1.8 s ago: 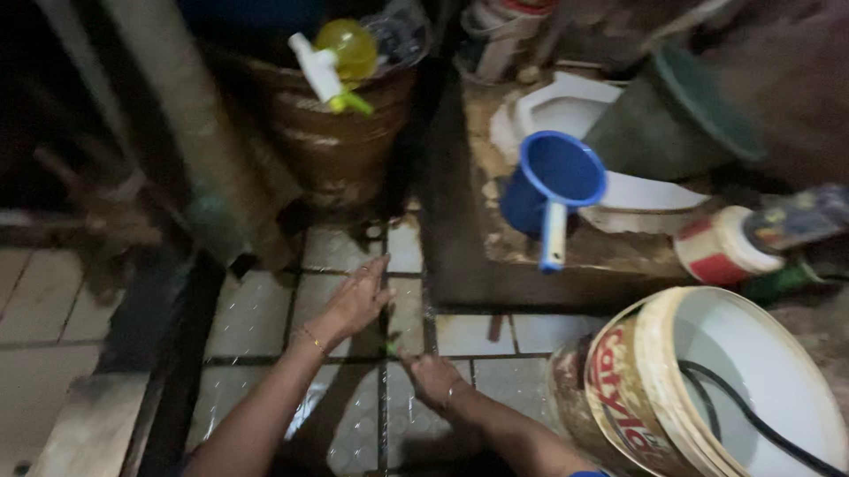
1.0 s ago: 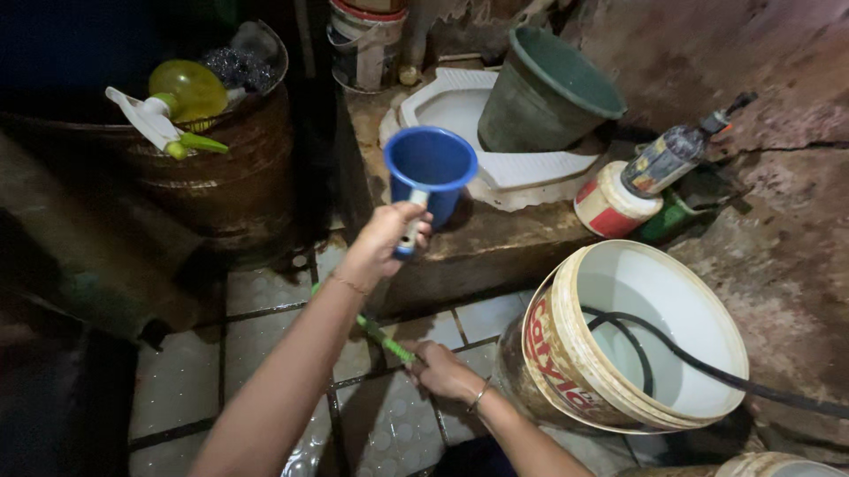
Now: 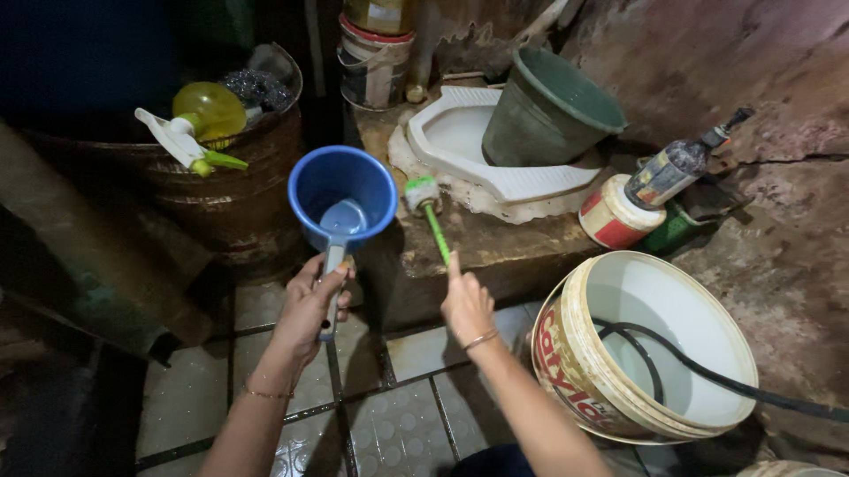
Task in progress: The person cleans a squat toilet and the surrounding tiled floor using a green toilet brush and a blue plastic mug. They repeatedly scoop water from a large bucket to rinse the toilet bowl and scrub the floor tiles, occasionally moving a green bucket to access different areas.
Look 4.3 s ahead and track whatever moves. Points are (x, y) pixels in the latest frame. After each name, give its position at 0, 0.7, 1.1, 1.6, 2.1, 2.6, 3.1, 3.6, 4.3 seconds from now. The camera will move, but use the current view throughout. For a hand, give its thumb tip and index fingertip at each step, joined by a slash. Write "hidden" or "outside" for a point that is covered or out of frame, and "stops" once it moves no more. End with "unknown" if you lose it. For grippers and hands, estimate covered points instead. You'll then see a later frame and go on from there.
blue plastic mug: (342, 201) (318, 222) (320, 226) (320, 230) (325, 231) (327, 231) (331, 229) stops
green toilet brush: (440, 242) (447, 247) (429, 242) (418, 219) (432, 232) (475, 246) (460, 225) (412, 227) (403, 198)
left hand: (343, 269)/(346, 257) (328, 283)/(326, 273) (328, 287)/(328, 276) (329, 287)/(327, 279) (332, 290)/(332, 281) (335, 290)/(333, 282) (340, 287)/(339, 279) (339, 284)/(340, 275) (354, 282)/(353, 277)
right hand: (457, 292)/(458, 250) (465, 302)/(468, 259) (449, 297)/(451, 253) (425, 275)/(437, 231) (448, 271)/(442, 233) (490, 298)/(489, 259) (477, 270)/(476, 234) (428, 277)/(426, 240) (409, 258)/(419, 209)

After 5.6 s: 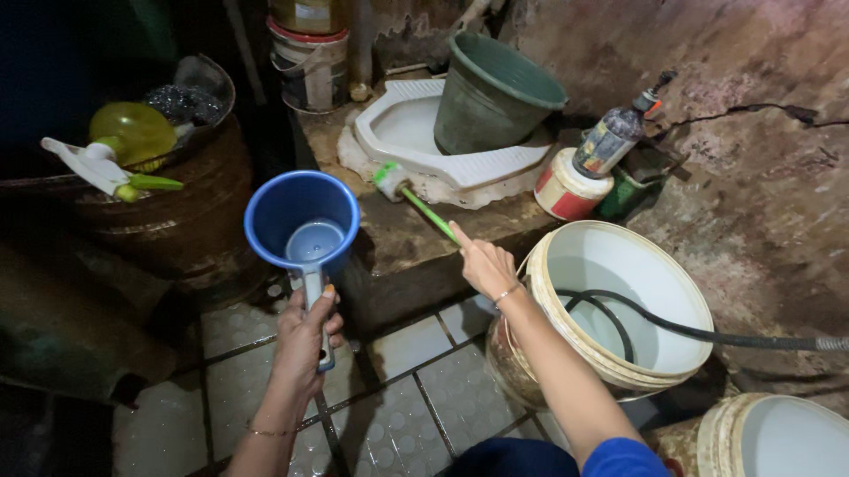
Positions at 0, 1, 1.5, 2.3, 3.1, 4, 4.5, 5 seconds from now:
blue plastic mug: (302, 228) (331, 217) (370, 209) (603, 216) (580, 292) (572, 205) (520, 167) (491, 176)
green toilet brush: (432, 217) (412, 209) (418, 241) (404, 227) (404, 227) (404, 227) (404, 227) (394, 222)
left hand: (331, 291)/(328, 287) (343, 290)/(350, 282) (380, 282)/(388, 274) (600, 305)/(577, 271) (553, 308)/(543, 287) (496, 209)/(501, 214) (466, 197)/(449, 188) (416, 232)/(386, 204)
right hand: (467, 253)/(455, 221) (448, 239)/(446, 228) (437, 261)/(435, 243) (587, 264)/(571, 274) (592, 320)/(595, 323) (590, 240)/(590, 250) (525, 196)/(531, 202) (502, 199)/(508, 208)

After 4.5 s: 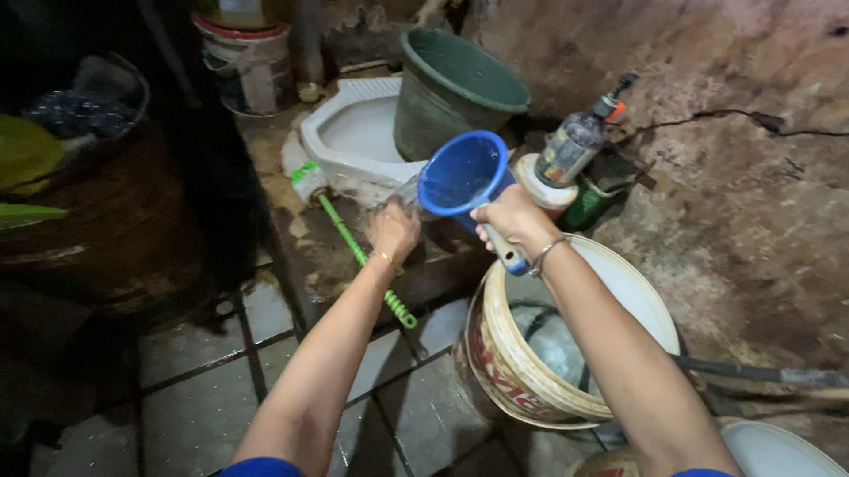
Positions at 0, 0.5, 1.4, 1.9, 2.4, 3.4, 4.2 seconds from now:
blue plastic mug: (466, 183) (434, 194) (391, 149) (411, 265) (379, 313) (240, 385) (202, 270)
green toilet brush: (352, 244) (346, 239) (289, 243) (274, 286) (256, 317) (232, 426) (203, 373)
left hand: (416, 213)/(399, 203) (363, 254)/(329, 224) (289, 249)/(283, 228) (267, 294)/(260, 271) (249, 328)/(237, 303) (221, 431)/(200, 430) (190, 382)/(176, 363)
right hand: (473, 213)/(479, 220) (447, 218)/(454, 228) (397, 157)/(398, 160) (460, 277)/(458, 291) (430, 343)/(434, 363) (273, 437)/(274, 434) (233, 321)/(242, 302)

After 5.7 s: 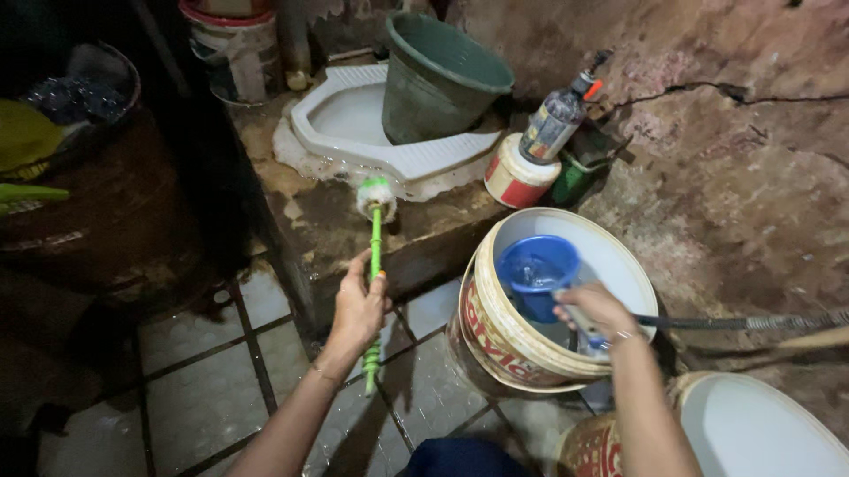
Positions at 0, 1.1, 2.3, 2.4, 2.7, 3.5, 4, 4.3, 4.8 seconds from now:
blue plastic mug: (540, 276) (440, 126) (338, 122) (339, 112) (369, 178) (387, 379) (282, 393) (222, 328) (277, 203)
green toilet brush: (375, 272) (353, 207) (281, 222) (270, 224) (284, 263) (281, 318) (183, 331) (160, 335) (170, 311)
left hand: (382, 275)/(372, 251) (360, 206)/(349, 194) (291, 219)/(274, 203) (279, 223)/(258, 206) (292, 262)/(285, 245) (290, 321)/(288, 299) (196, 326)/(187, 305) (168, 325)/(150, 305) (178, 309)/(167, 289)
right hand: (560, 297)/(556, 300) (427, 131)/(440, 130) (346, 140)/(358, 139) (346, 122)/(348, 126) (411, 175)/(407, 187) (414, 392)/(419, 378) (319, 441)/(319, 439) (262, 404)/(263, 393) (309, 247)/(313, 247)

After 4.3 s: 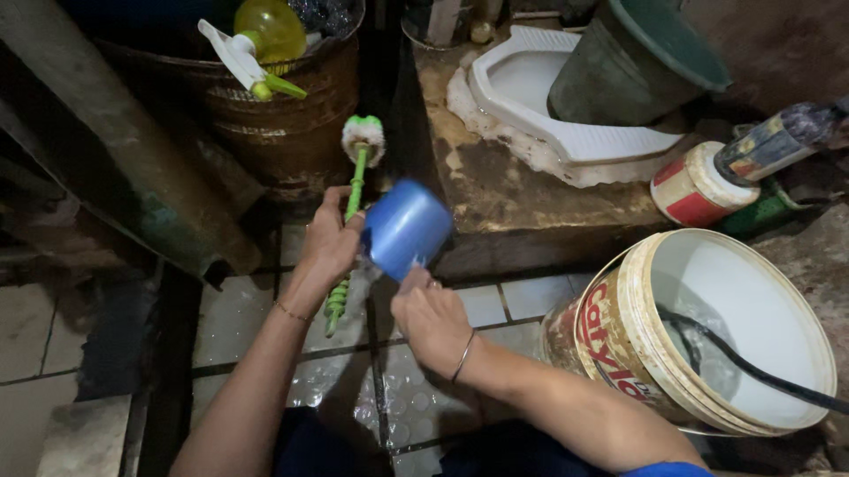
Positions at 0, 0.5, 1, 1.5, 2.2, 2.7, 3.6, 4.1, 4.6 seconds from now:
blue plastic mug: (405, 231) (489, 132) (501, 123) (507, 118) (517, 119) (552, 93) (534, 121) (471, 94) (449, 95)
green toilet brush: (350, 216) (373, 198) (426, 158) (445, 156) (432, 162) (549, 134) (619, 225) (600, 216) (625, 172)
left hand: (360, 210)/(350, 187) (382, 199)/(374, 178) (436, 157)/(428, 137) (455, 156)/(448, 134) (436, 155)/(444, 150) (566, 121)/(546, 111) (526, 162)/(527, 174) (459, 174)/(462, 174) (436, 171)/(439, 178)
right hand: (413, 312)/(414, 302) (503, 186)/(501, 187) (521, 155)/(509, 165) (526, 154)/(511, 161) (544, 150)/(523, 165) (557, 195)/(549, 158) (600, 245)/(622, 229) (566, 253)/(610, 222) (606, 206)/(623, 182)

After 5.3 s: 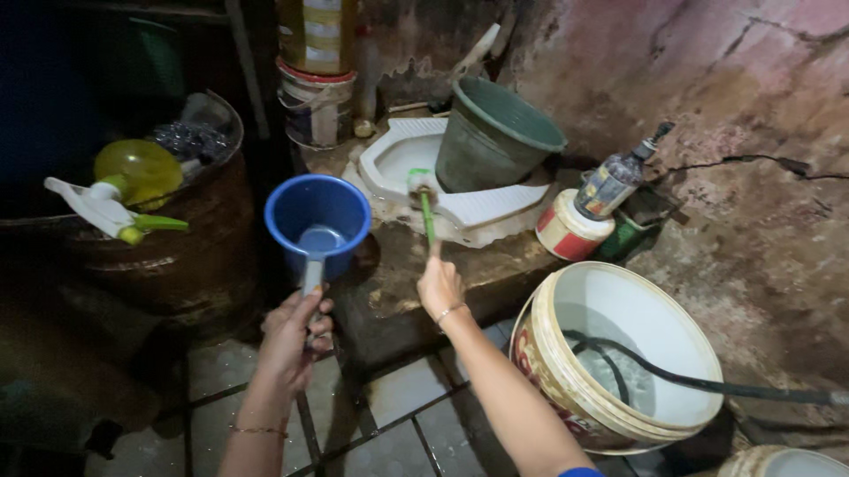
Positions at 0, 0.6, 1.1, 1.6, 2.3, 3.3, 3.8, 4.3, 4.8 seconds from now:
blue plastic mug: (318, 225) (373, 226) (392, 207) (391, 201) (344, 216) stops
green toilet brush: (430, 228) (468, 264) (509, 286) (516, 279) (528, 227) (510, 210) (532, 151) (532, 129) (550, 86)
green plastic bucket: (495, 135) (495, 135) (495, 135) (495, 135) (495, 135) (495, 125) (463, 88) (469, 31) outside
left hand: (317, 291)/(325, 287) (374, 283)/(379, 285) (404, 257)/(410, 268) (414, 225)/(378, 204) (516, 179)/(494, 170) (502, 125)/(495, 133) (468, 111)/(461, 113) (466, 59)/(451, 63) (443, 8)/(436, 24)
right hand: (431, 276)/(441, 239) (477, 319)/(484, 278) (497, 324)/(522, 293) (506, 313)/(530, 285) (535, 264)/(533, 254) (521, 248)/(522, 240) (530, 156)/(531, 157) (529, 130)/(532, 131) (546, 84)/(548, 79)

